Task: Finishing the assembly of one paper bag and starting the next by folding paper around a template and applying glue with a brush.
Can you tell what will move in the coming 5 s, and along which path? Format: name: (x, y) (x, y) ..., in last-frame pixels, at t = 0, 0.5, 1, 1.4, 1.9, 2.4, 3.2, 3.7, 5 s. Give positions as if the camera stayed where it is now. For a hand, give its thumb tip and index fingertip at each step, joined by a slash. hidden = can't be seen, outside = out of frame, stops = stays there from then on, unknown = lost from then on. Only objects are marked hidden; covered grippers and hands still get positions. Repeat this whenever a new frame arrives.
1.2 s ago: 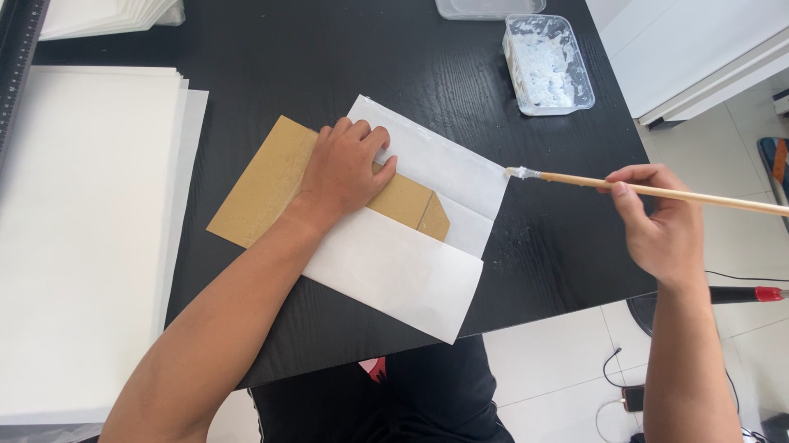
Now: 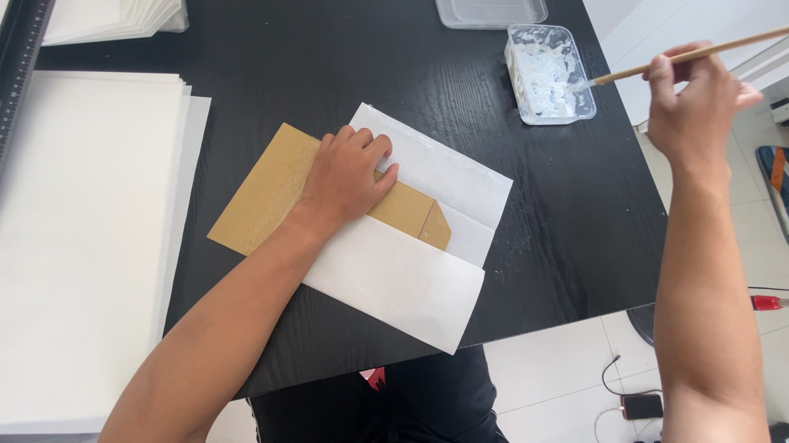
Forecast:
wooden-handled glue brush: (697, 53) (695, 42) (691, 48) (694, 53) (695, 49) (697, 55) (647, 140) (648, 161) (582, 149)
right hand: (658, 59)/(647, 74) (642, 53)/(633, 75) (661, 47)/(651, 76) (645, 61)/(640, 80) (671, 42)/(665, 65) (646, 57)/(647, 83) (609, 128)/(604, 162) (602, 153)/(601, 180) (534, 134)/(526, 145)

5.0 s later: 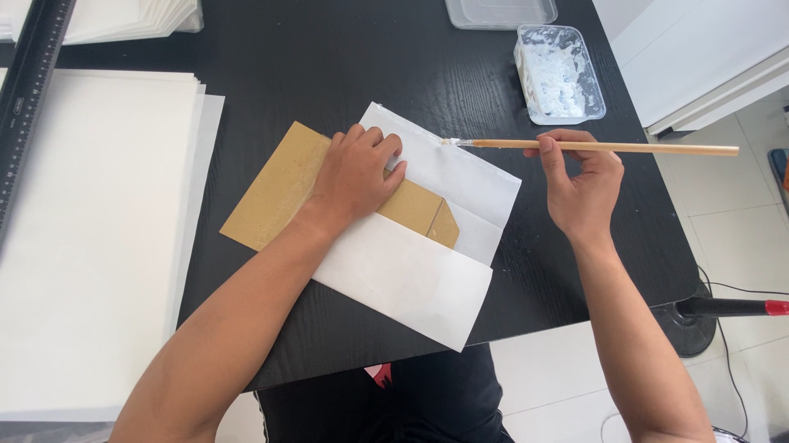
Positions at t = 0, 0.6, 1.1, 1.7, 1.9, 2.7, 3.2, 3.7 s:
wooden-handled glue brush: (592, 146) (603, 170) (625, 193) (661, 204) (671, 199) (510, 76) outside outside
left hand: (404, 161)/(396, 154) (404, 160)/(396, 154) (403, 161)/(396, 154) (401, 160)/(391, 158) (399, 160)/(390, 157) (396, 160)/(386, 146) (390, 157)/(379, 145) (388, 156)/(378, 143)
right hand: (543, 132)/(535, 143) (562, 152)/(553, 161) (579, 176)/(572, 179) (612, 189)/(605, 192) (632, 185)/(625, 186) (462, 75)/(461, 79) outside/(425, 19) (374, 12)/(387, 38)

